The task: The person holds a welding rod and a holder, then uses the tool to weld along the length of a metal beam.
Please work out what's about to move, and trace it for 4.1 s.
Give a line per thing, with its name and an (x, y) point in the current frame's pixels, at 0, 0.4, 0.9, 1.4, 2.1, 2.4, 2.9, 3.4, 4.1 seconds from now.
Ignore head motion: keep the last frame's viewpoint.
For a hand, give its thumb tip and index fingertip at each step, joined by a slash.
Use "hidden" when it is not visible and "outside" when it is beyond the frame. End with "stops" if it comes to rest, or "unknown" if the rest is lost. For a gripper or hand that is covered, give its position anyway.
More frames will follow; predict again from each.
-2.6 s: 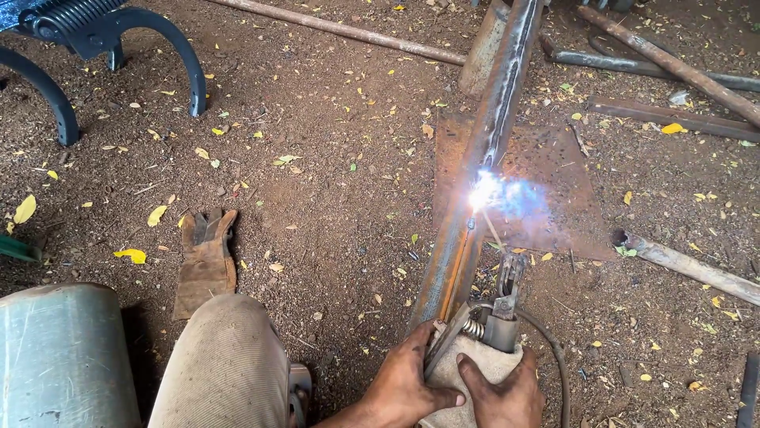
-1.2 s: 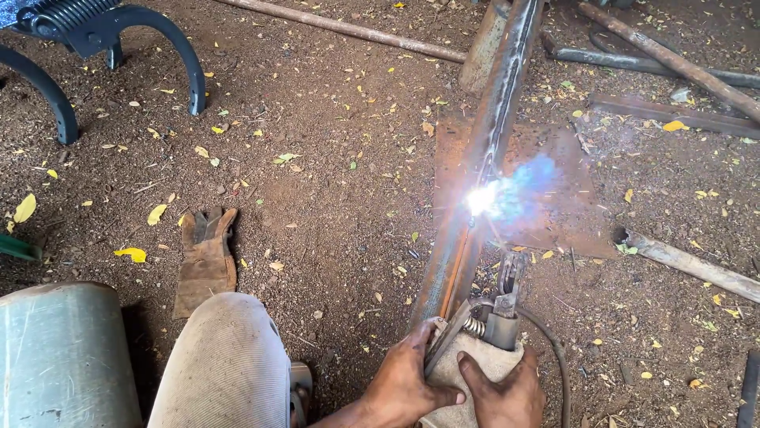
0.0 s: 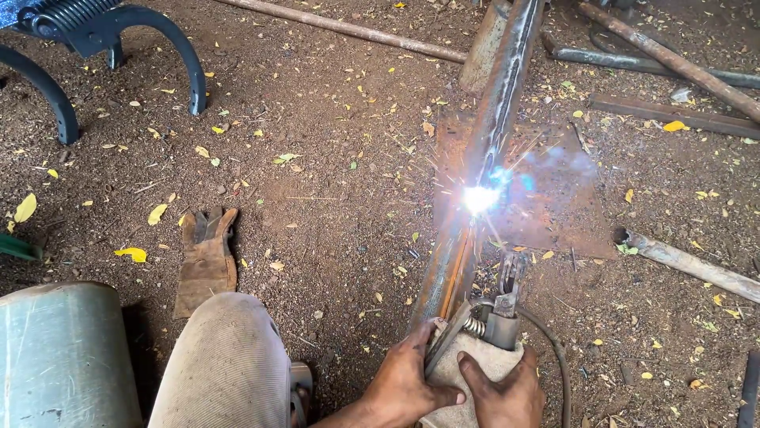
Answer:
left hand: (466, 401)/(436, 322) (465, 398)/(452, 327) (466, 399)/(445, 324) (464, 396)/(438, 322) (466, 398)/(444, 322) stops
right hand: (466, 360)/(519, 346) (465, 361)/(507, 348) stops

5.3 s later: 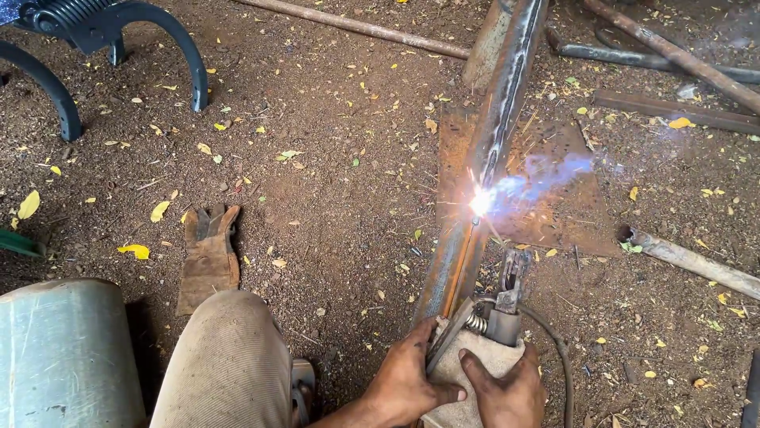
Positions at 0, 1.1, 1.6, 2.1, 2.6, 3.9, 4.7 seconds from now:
left hand: (466, 396)/(449, 324) (467, 394)/(441, 319) (466, 394)/(438, 323) (466, 394)/(435, 320) (461, 391)/(440, 321) (463, 393)/(440, 324) (464, 396)/(435, 319)

